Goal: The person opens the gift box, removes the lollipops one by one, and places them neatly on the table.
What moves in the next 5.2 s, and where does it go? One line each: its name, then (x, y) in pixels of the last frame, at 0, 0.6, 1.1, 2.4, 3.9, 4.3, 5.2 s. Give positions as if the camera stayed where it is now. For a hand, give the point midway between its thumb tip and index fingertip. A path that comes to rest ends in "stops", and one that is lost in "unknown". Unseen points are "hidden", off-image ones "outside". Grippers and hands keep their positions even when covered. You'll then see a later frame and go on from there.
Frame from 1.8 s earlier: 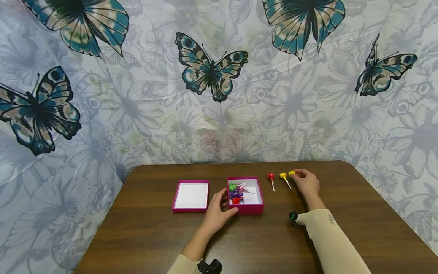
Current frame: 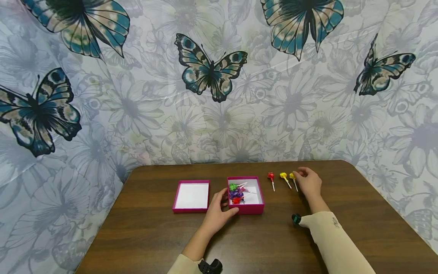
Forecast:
red lollipop: (237, 200) (237, 200) (237, 200) (237, 200) (237, 199) (241, 193) (262, 177)
right hand: (298, 171) (287, 162) (264, 170) (237, 199) (236, 201) (238, 194) (259, 178)

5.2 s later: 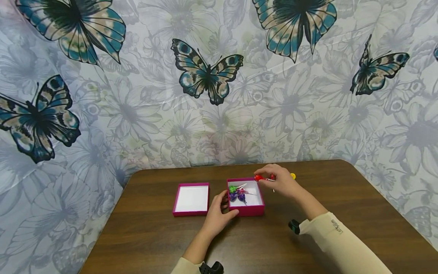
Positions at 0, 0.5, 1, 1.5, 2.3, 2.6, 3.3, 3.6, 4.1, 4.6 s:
red lollipop: (260, 178) (285, 168) (298, 170) (303, 176) (302, 177) (302, 177) (299, 177) stops
right hand: (257, 180) (285, 169) (298, 169) (303, 174) (303, 175) (303, 175) (301, 176) (301, 176) (303, 174) (297, 165)

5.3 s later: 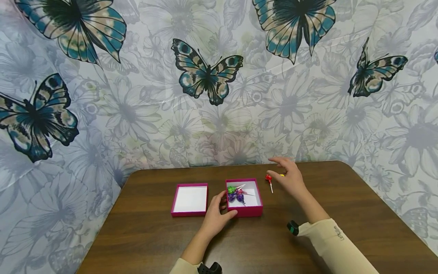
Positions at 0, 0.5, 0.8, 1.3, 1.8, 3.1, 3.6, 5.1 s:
purple lollipop: (232, 197) (232, 197) (232, 197) (232, 197) (232, 197) (232, 198) (233, 192) (276, 164)
right hand: (269, 167) (248, 181) (240, 188) (232, 193) (231, 197) (231, 198) (233, 192) (277, 166)

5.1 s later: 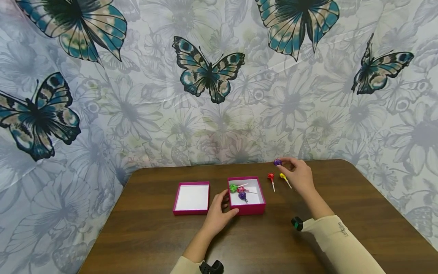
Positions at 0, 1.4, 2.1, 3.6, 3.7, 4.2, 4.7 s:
purple lollipop: (278, 163) (311, 174) (309, 177) stops
right hand: (280, 165) (314, 176) (312, 178) (316, 170) (314, 167) (296, 158) (271, 169)

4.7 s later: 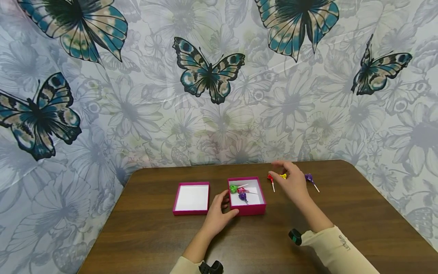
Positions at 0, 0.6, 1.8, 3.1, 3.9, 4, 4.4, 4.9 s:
purple lollipop: (243, 197) (243, 197) (242, 196) (240, 192) (250, 183) (253, 181) (269, 181) (292, 181)
right hand: (271, 170) (251, 186) (241, 197) (239, 192) (251, 183) (254, 182) (271, 182) (294, 182)

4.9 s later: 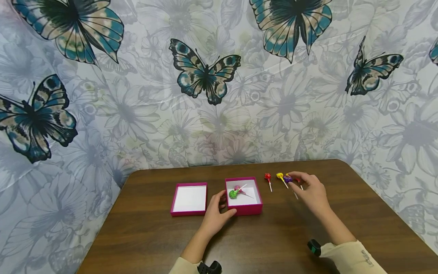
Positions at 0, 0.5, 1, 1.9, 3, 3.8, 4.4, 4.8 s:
purple lollipop: (289, 180) (306, 186) (312, 195) (311, 198) stops
right hand: (290, 181) (307, 186) (314, 194) (312, 197) (311, 189) (271, 175) (244, 185) (236, 191)

